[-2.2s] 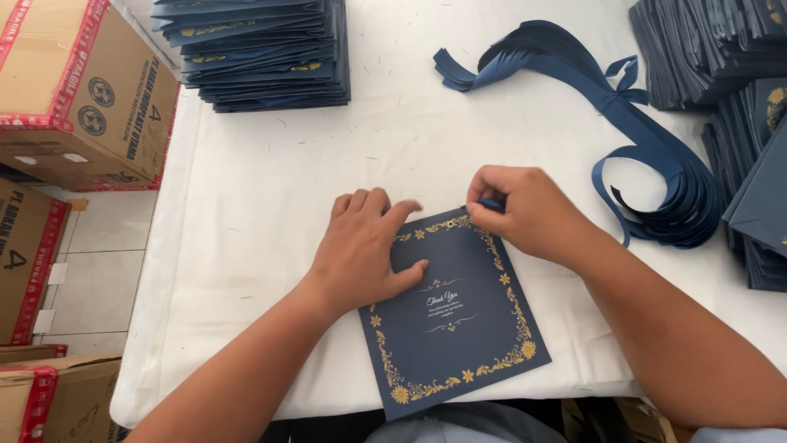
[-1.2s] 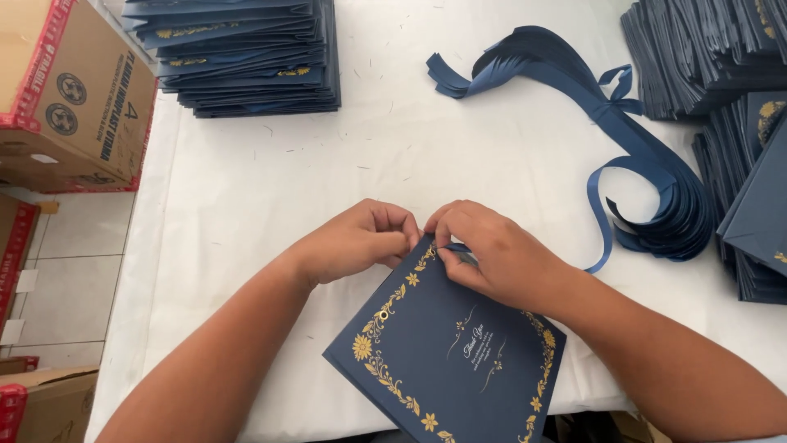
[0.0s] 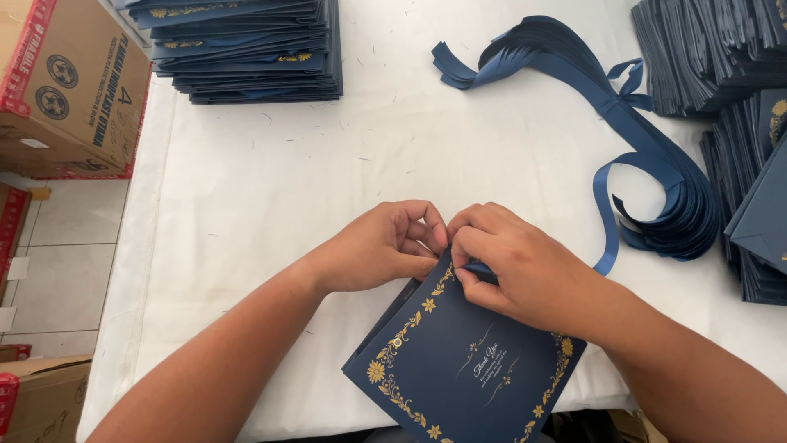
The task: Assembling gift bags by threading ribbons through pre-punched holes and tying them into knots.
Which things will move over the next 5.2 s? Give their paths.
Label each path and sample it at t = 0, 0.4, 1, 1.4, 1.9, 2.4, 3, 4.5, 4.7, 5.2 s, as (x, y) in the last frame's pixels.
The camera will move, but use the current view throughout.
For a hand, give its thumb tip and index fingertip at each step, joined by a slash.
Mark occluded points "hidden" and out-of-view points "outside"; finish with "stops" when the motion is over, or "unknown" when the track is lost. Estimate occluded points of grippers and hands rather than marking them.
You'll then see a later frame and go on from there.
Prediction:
navy gift bag with gold floral border: (467, 354) (468, 354) (455, 319) (459, 315) (478, 330) (465, 324) (473, 314) (478, 327) stops
blue satin ribbon strip: (610, 246) (611, 243) (588, 204) (466, 238) (440, 318) (402, 221) (309, 209) (437, 243) (431, 242) (375, 209)
left hand: (441, 274)/(445, 251) (444, 274)/(448, 247) (372, 192)/(369, 155) (432, 279)/(427, 271) (462, 267)/(451, 261) (403, 241)/(418, 167) (298, 191)/(311, 198) (415, 245)/(410, 262) (410, 252)/(400, 267) (294, 171)/(262, 194)
right hand: (455, 272)/(468, 271) (452, 283)/(458, 263) (453, 281)/(463, 211) (477, 251)/(469, 206) (480, 269)/(444, 252) (472, 238)/(469, 209) (494, 232)/(489, 208) (476, 232)/(467, 239) (477, 236)/(475, 235) (499, 247)/(506, 242)

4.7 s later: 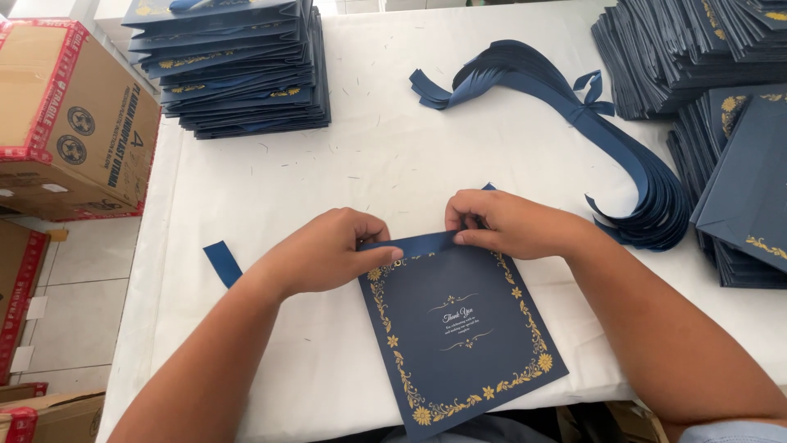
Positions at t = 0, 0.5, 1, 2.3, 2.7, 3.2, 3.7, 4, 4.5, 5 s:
blue satin ribbon strip: (416, 245) (361, 217) (424, 253) (434, 223) (434, 250) (432, 252) (449, 258) (451, 263) (424, 271) (423, 298)
left hand: (395, 253)/(387, 269) (286, 187)/(258, 209) (447, 280)/(420, 242) (446, 238)/(431, 238) (431, 239)/(427, 204) (426, 224)/(430, 212) (430, 247)/(434, 228) (433, 250)/(432, 237) (428, 227)/(422, 223) (427, 221)/(423, 217)
right hand: (460, 237)/(458, 238) (480, 247)/(486, 242) (410, 259)/(421, 254) (425, 232)/(424, 220) (428, 229)/(426, 229) (431, 225)/(426, 227) (430, 241)/(427, 246) (429, 245)/(426, 248) (429, 228)/(426, 229) (433, 219)/(428, 221)

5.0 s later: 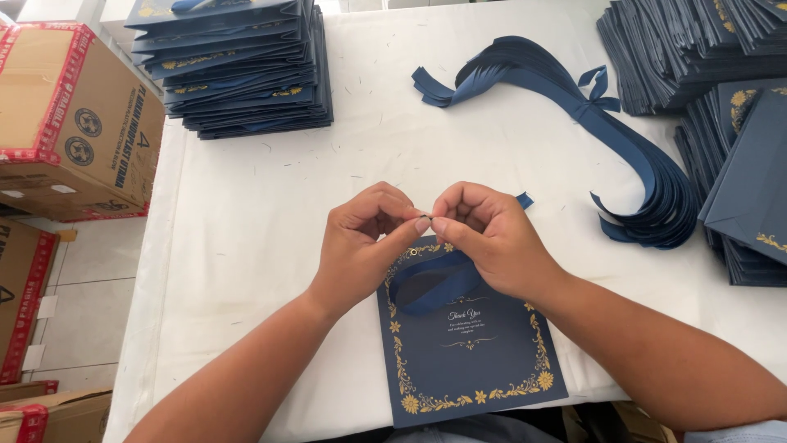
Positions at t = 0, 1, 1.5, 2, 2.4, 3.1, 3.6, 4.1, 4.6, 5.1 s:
navy gift bag with gold floral border: (465, 320) (465, 320) (470, 336) (470, 337) (475, 344) (477, 354) (478, 354) (480, 352) (476, 350) (449, 344)
blue satin ribbon strip: (424, 299) (416, 296) (408, 315) (407, 331) (415, 340) (419, 365) (421, 366) (430, 354) (459, 357) (441, 324)
left hand: (427, 221)/(424, 217) (422, 216)/(420, 221) (401, 269)/(397, 265) (407, 259)/(403, 261) (389, 261)/(404, 268) (398, 292)/(413, 284) (402, 290)/(413, 279) (403, 287)/(419, 269) (397, 281)/(413, 252) (362, 226)/(362, 195)
right hand: (433, 219)/(428, 221) (434, 217)/(433, 222) (425, 251)/(430, 255) (421, 267)/(429, 269) (424, 274)/(434, 277) (429, 291)/(431, 295) (427, 291)/(432, 293) (428, 287)/(431, 292) (432, 303)/(437, 272) (436, 254)/(426, 254)

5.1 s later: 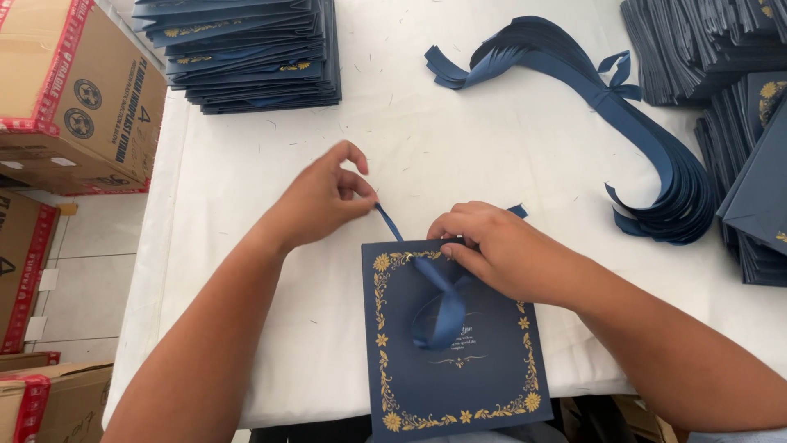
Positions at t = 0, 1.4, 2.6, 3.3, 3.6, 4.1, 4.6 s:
navy gift bag with gold floral border: (455, 335) (468, 343) (469, 336) (466, 336) (466, 336) (459, 331) (483, 320)
blue satin ribbon strip: (448, 314) (452, 273) (446, 261) (446, 265) (446, 264) (440, 253) (443, 253)
left hand: (370, 211)/(371, 180) (440, 336)/(457, 245) (413, 262)/(443, 228) (365, 251)/(377, 242) (380, 237)/(385, 233) (396, 217)/(397, 214) (385, 194)/(403, 170)
right hand: (446, 243)/(435, 242) (500, 159)/(500, 157) (469, 266)/(465, 247) (490, 229)/(480, 221) (486, 231)/(482, 230) (464, 222)/(464, 222) (490, 173)/(470, 167)

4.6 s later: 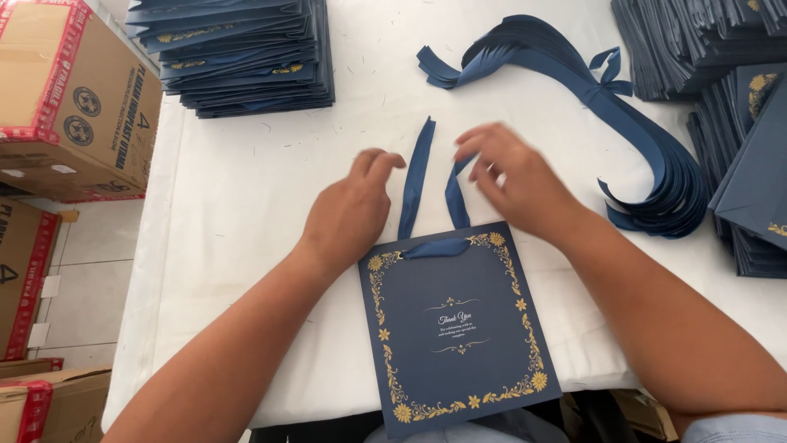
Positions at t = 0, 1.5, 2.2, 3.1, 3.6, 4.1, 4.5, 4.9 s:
blue satin ribbon strip: (437, 249) (451, 227) stops
left hand: (378, 191)/(396, 167) (433, 139)/(435, 120) (428, 140)/(426, 128) (447, 136)/(442, 129) (435, 133)/(446, 131) (449, 162)/(450, 143) (445, 143)/(441, 142) (434, 133)/(434, 129)
right hand: (482, 167)/(461, 163) (453, 133)/(454, 138) (445, 150)/(446, 154) (453, 148)/(467, 135) (458, 137)/(453, 145) (449, 157)/(446, 161) (446, 161)/(464, 136) (447, 155)/(449, 155)

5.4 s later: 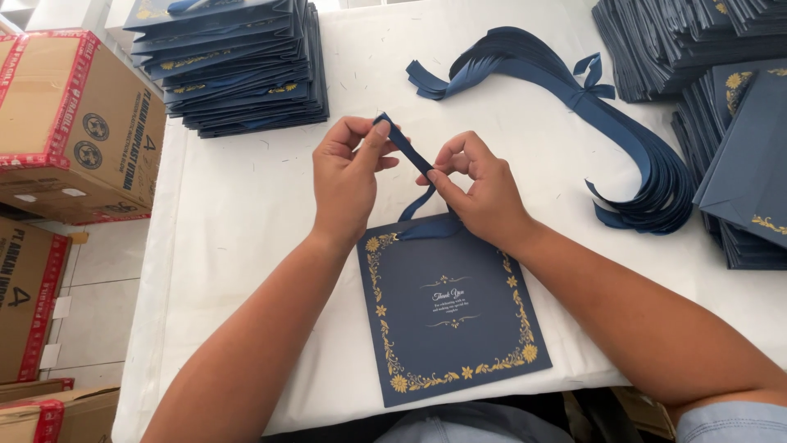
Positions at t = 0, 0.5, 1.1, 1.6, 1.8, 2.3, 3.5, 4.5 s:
navy gift bag with gold floral border: (450, 302) (451, 285) (451, 239) (448, 242) (446, 246) (445, 257) (448, 263) (449, 272)
blue satin ribbon strip: (430, 228) (430, 212) (448, 157) (437, 172) (434, 175) (415, 174) (428, 173) (437, 176)
left hand: (381, 125)/(386, 131) (385, 124)/(389, 135) (402, 138)/(406, 146) (425, 167)/(401, 127) (422, 175)/(405, 117) (403, 186)/(384, 70) (421, 168)/(399, 91) (427, 166)/(411, 100)
right hand: (430, 174)/(438, 166) (448, 171)/(421, 192) (435, 154)/(436, 131) (433, 167)/(428, 159) (433, 172)/(429, 170) (429, 178)/(434, 187) (432, 177)/(437, 184) (439, 166)/(447, 169)

